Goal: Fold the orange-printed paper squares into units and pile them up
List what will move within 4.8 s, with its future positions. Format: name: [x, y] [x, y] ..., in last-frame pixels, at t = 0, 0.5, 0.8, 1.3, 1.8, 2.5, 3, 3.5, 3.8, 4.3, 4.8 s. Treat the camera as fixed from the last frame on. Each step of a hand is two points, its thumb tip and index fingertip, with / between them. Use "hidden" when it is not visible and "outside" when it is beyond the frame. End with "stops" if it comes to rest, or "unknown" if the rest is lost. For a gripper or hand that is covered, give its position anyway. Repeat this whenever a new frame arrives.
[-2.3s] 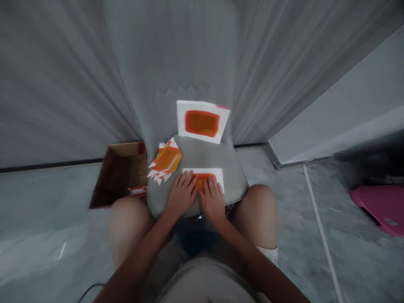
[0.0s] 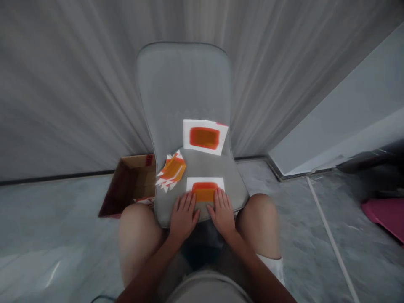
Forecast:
orange-printed white paper sheet: [205, 190] [205, 190] [205, 190] [205, 189] [205, 189] [205, 189] [205, 189] [205, 188] [208, 188] [208, 192] [206, 202]
left hand: [197, 209]/[196, 193] [197, 209]/[195, 192] [196, 209]/[193, 192] [196, 209]/[193, 193] [213, 217]/[216, 200] [197, 213]/[194, 196] [197, 213]/[191, 198] [196, 213]/[190, 197] [197, 211]/[187, 196] [196, 208]/[200, 197] [194, 223]/[199, 213]
right hand: [208, 205]/[215, 190] [208, 204]/[215, 190] [208, 204]/[210, 190] [216, 211]/[219, 198] [218, 212]/[221, 198] [217, 211]/[222, 198] [225, 201]/[224, 197] [220, 185]/[221, 184] [224, 186]/[221, 184] [216, 203]/[216, 187] [224, 213]/[216, 208]

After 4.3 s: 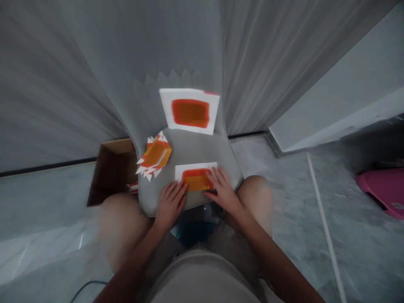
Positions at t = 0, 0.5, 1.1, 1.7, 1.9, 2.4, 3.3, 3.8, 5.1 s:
orange-printed white paper sheet: [196, 178] [195, 189] [195, 183] stops
left hand: [184, 196]/[187, 184] [182, 211]/[187, 200] [183, 190]/[187, 181] [187, 195]/[197, 186] [190, 195]/[197, 185] [191, 196]/[196, 183] [191, 196]/[195, 182] [190, 195]/[195, 182] [192, 195]/[191, 178]
right hand: [206, 189]/[206, 172] [214, 199]/[206, 194] [210, 181]/[209, 184] [205, 183]/[202, 174] [200, 187]/[199, 175] [201, 187]/[200, 175] [201, 187]/[201, 174] [200, 187]/[200, 174] [197, 190]/[201, 174]

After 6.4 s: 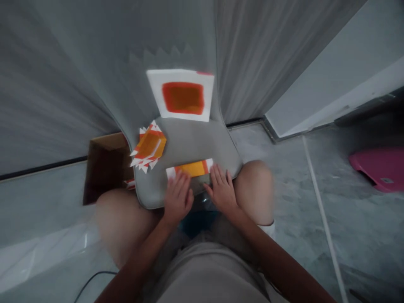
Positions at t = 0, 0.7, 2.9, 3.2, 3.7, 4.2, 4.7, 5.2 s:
left hand: [192, 190]/[191, 173] [179, 198]/[177, 181] unknown

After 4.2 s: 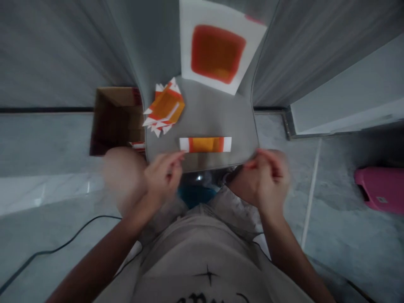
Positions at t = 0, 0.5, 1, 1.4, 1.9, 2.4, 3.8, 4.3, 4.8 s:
orange-printed white paper sheet: [206, 145] [204, 146] [203, 146] [203, 147] [202, 148] [203, 147] [203, 130] [203, 134] [203, 135]
right hand: [264, 157]/[258, 147] [219, 156]/[215, 145] [217, 157]/[215, 144] [212, 162]/[216, 145] [218, 158]/[221, 145] [218, 154]/[224, 138] [216, 141]/[213, 137] [218, 134]/[216, 127] [211, 143]/[211, 134]

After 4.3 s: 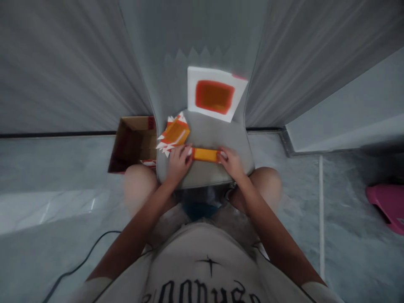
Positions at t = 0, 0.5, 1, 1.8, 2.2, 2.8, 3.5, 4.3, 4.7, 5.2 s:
left hand: [191, 156]/[192, 146] [198, 163]/[200, 155] [197, 162]/[192, 145] [196, 165]/[198, 162] [196, 158]/[199, 154] [199, 167]/[206, 157] [200, 167]/[203, 156] [202, 169]/[203, 154] [202, 171]/[199, 153] [200, 172]/[198, 155]
right hand: [218, 155]/[217, 149] [212, 162]/[212, 155] [215, 157]/[219, 148] [219, 166]/[215, 164] [219, 158]/[218, 157] [215, 163]/[212, 155] [213, 166]/[214, 155] [210, 167]/[213, 154] [208, 168]/[215, 153] [197, 171]/[202, 157]

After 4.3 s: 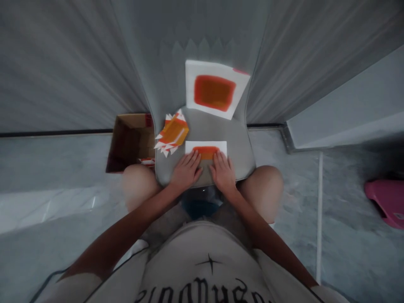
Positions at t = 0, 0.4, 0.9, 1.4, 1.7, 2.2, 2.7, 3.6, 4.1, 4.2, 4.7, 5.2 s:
orange-printed white paper sheet: [206, 151] [206, 151] [204, 152] [203, 151] [206, 150] [208, 150] [208, 150] [208, 150] [209, 149] [208, 151] [211, 154] [214, 154]
left hand: [202, 169]/[203, 153] [203, 170]/[198, 152] [201, 171]/[198, 153] [202, 169]/[194, 152] [202, 168]/[193, 151] [208, 174]/[211, 159] [204, 170]/[201, 156] [196, 177]/[202, 166] [214, 160]/[205, 144] [213, 161]/[205, 145] [212, 164]/[206, 147] [212, 165]/[205, 147]
right hand: [210, 166]/[213, 153] [208, 167]/[216, 152] [197, 171]/[202, 156] [216, 168]/[225, 156] [216, 167]/[223, 155] [218, 167]/[221, 156] [217, 167]/[222, 156] [222, 171]/[223, 163] [222, 148]/[223, 146] [220, 151]/[221, 148] [221, 153]/[218, 150] [225, 149]/[217, 153]

